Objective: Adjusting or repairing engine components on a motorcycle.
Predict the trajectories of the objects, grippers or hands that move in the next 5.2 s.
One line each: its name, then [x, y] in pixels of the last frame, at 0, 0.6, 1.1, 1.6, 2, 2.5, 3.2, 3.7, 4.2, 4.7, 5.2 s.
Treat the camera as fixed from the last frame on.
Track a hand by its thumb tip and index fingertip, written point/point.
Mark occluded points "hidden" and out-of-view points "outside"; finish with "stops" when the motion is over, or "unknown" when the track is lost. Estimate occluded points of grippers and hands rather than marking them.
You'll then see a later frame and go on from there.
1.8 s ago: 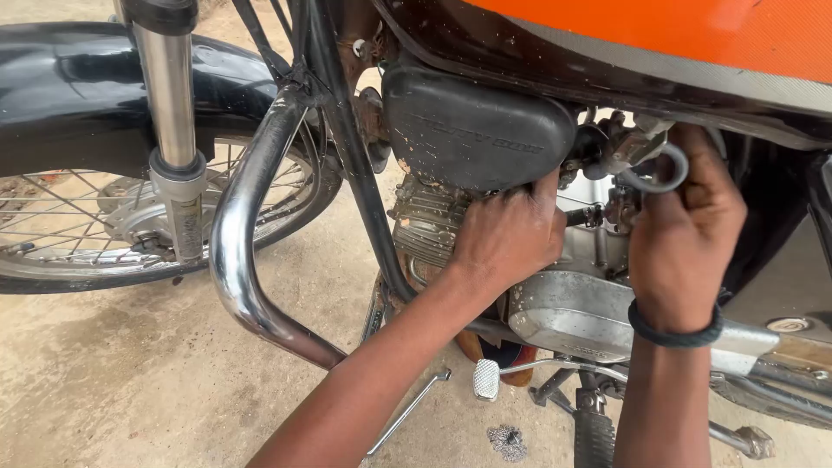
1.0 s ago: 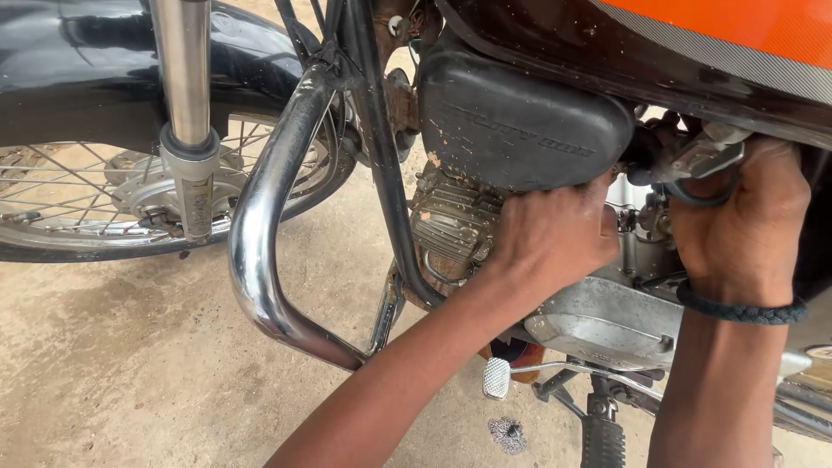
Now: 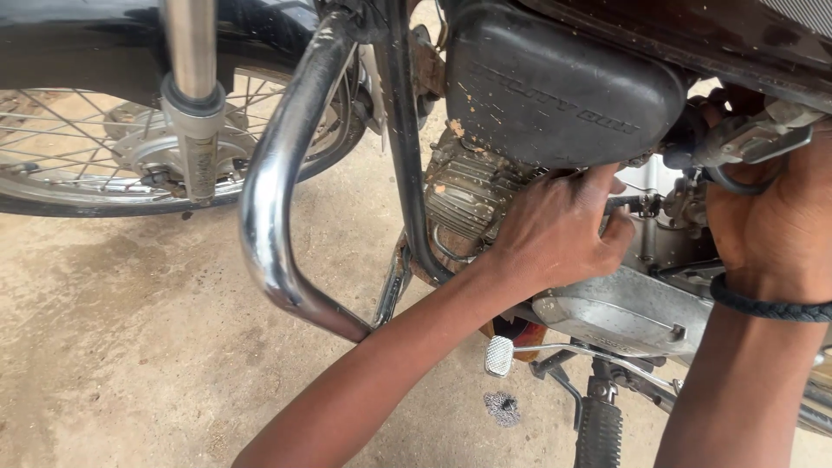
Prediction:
left hand: [618, 212]/[611, 153] [622, 189]/[592, 182] [623, 189]/[603, 183] [627, 181]/[600, 187] [625, 180]/[603, 181] [628, 181]/[602, 182] [630, 184]/[607, 172] [628, 182]/[601, 183] [630, 178]/[606, 174] [634, 182]/[613, 182] [638, 182]/[606, 194]
right hand: [812, 131]/[761, 84] outside/[762, 82] [819, 108]/[762, 123] outside/[737, 87] [830, 139]/[740, 95] [826, 138]/[741, 93] [824, 130]/[739, 102] [825, 117]/[745, 118] unknown

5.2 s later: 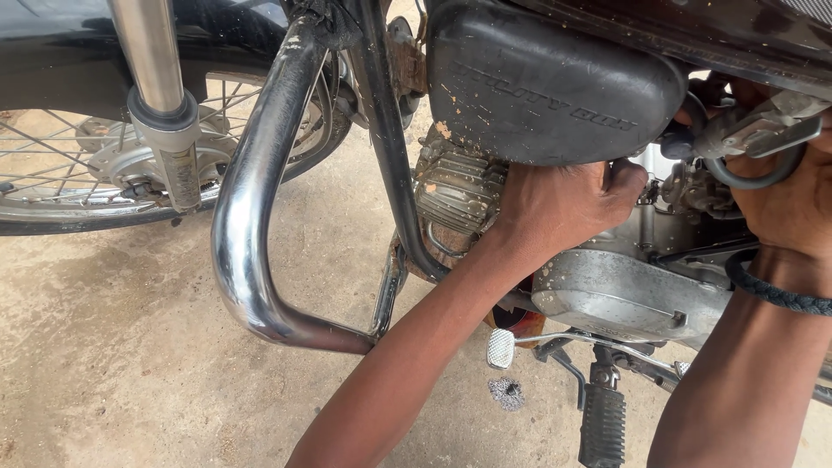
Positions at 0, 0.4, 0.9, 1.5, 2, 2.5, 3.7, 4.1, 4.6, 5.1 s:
metal carburetor with grey hose: [697, 133] [693, 132] [705, 127] [700, 134] [706, 133] [708, 131] [702, 129] [699, 130] [714, 122] [710, 139]
left hand: [634, 173]/[601, 186] [627, 172]/[604, 183] [633, 172]/[615, 176] [644, 168]/[633, 187] [651, 173]/[624, 208] [647, 169]/[629, 199] [669, 171]/[630, 211] [660, 167]/[638, 193] [668, 171]/[635, 202] [692, 166]/[658, 205]
right hand: [828, 121]/[742, 82] [818, 115]/[760, 72] outside/[771, 82] [829, 117]/[774, 101] outside/[776, 106] [819, 116]/[765, 136] [824, 121]/[768, 121] [825, 107]/[751, 105] [818, 104]/[788, 97] [822, 117]/[792, 84]

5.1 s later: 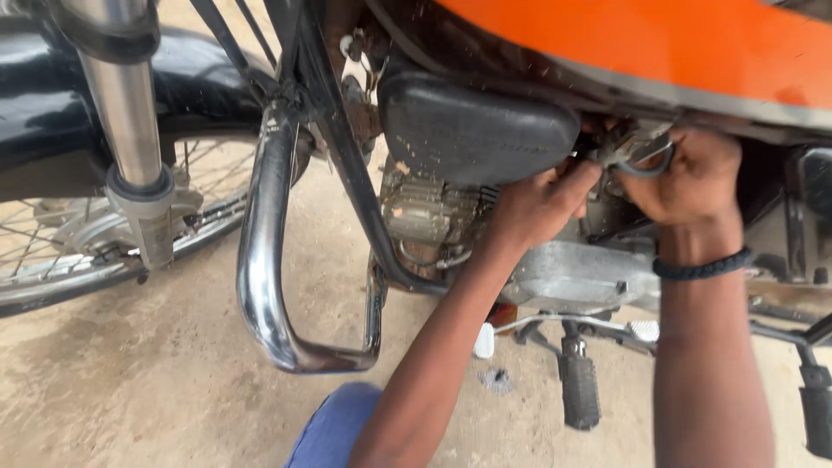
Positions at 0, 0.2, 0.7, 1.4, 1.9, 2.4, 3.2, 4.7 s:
metal carburetor with grey hose: [601, 146] [590, 142] [594, 138] [605, 161] [585, 152] [587, 129] [599, 135] [600, 141]
left hand: [596, 166]/[579, 199] [593, 166]/[579, 190] [582, 156]/[565, 193] [568, 187]/[537, 204] [568, 169]/[550, 191] [577, 171]/[565, 192] [586, 163]/[566, 201] [588, 169]/[580, 194]
right hand: [666, 123]/[638, 105] [625, 141]/[621, 132] [646, 147]/[622, 116] [620, 168]/[620, 141] [615, 166]/[606, 148] [620, 137]/[607, 143] [658, 115]/[629, 123] [662, 127]/[643, 128]

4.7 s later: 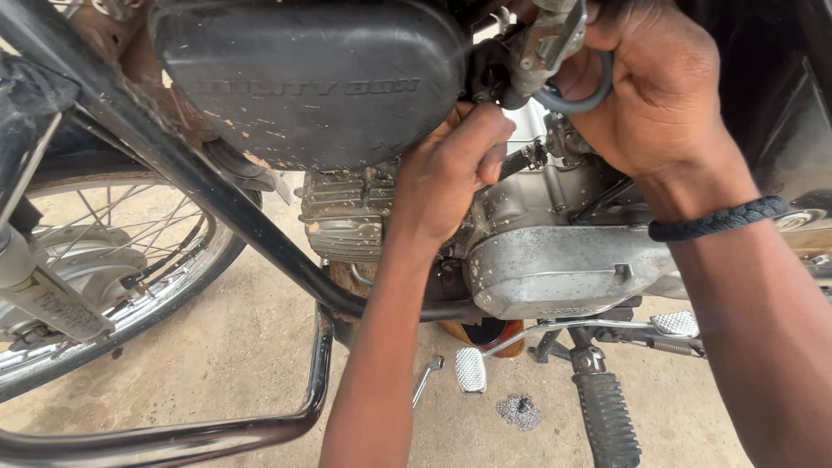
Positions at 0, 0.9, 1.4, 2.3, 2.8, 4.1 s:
metal carburetor with grey hose: [507, 70] [499, 69] [486, 80] [495, 74] [495, 73] [492, 66]
left hand: [502, 116]/[500, 154] [498, 113]/[487, 169] [493, 114]/[484, 166] [503, 105]/[487, 175] [502, 104]/[492, 168] [498, 106]/[488, 165]
right hand: [592, 30]/[560, 34] [596, 12]/[557, 50] [540, 59]/[541, 59] [554, 51]/[540, 48] [596, 18]/[608, 86] [583, 20]/[603, 89]

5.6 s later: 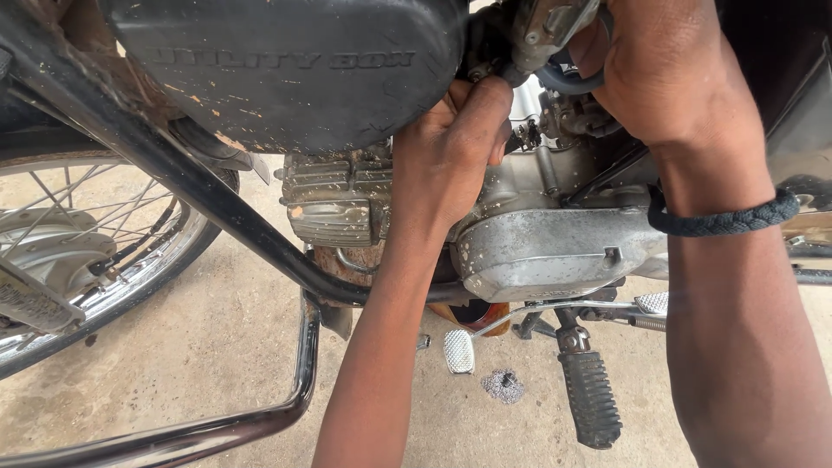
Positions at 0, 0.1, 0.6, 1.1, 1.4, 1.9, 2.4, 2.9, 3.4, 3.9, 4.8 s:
metal carburetor with grey hose: [499, 47] [497, 47] [500, 49] [491, 47] [502, 52] [495, 46] [505, 44] [491, 45] [498, 24] [491, 42] [477, 35]
left hand: [501, 94]/[493, 156] [502, 90]/[492, 157] [503, 90]/[491, 160] [493, 83]/[492, 150] [496, 93]/[490, 150] [494, 83]/[493, 148] [496, 94]/[487, 148] [489, 94]/[481, 155] [480, 59]/[482, 119] [480, 80]/[481, 140] [482, 74]/[487, 137]
right hand: [577, 25]/[562, 16] [582, 22]/[566, 13] [598, 31]/[590, 40] [579, 38]/[557, 34] [589, 38]/[574, 21] [569, 42]/[562, 8] [586, 18]/outside [574, 10]/[556, 2] [570, 40]/[562, 8] [568, 49]/[550, 13] [551, 13]/outside

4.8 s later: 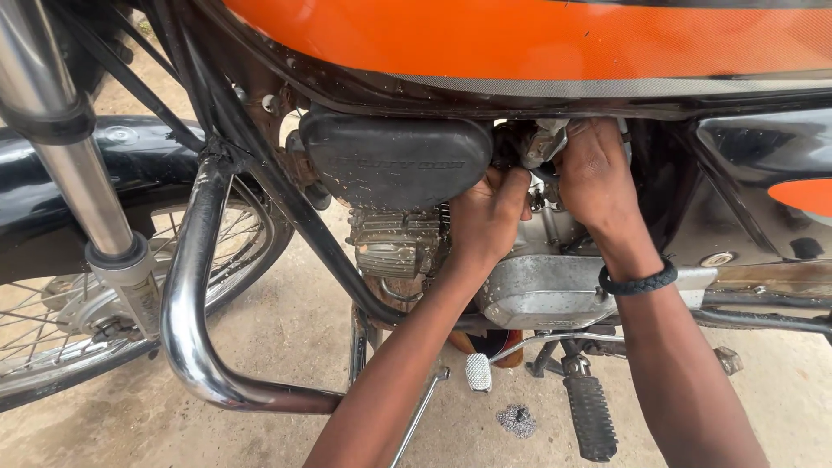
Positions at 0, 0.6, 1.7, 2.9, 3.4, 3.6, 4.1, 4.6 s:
left hand: [524, 171]/[525, 209] [525, 179]/[520, 217] [531, 175]/[533, 213] [531, 184]/[527, 212] [524, 169]/[524, 205] [526, 175]/[520, 211] [533, 178]/[526, 211] [518, 166]/[537, 191]
right hand: [568, 133]/[557, 113] [576, 135]/[566, 130] [576, 119]/[557, 133] [577, 118]/[554, 132] [558, 136]/[544, 133] [556, 118]/[550, 133] [564, 124]/[557, 147] [577, 122]/[562, 116]

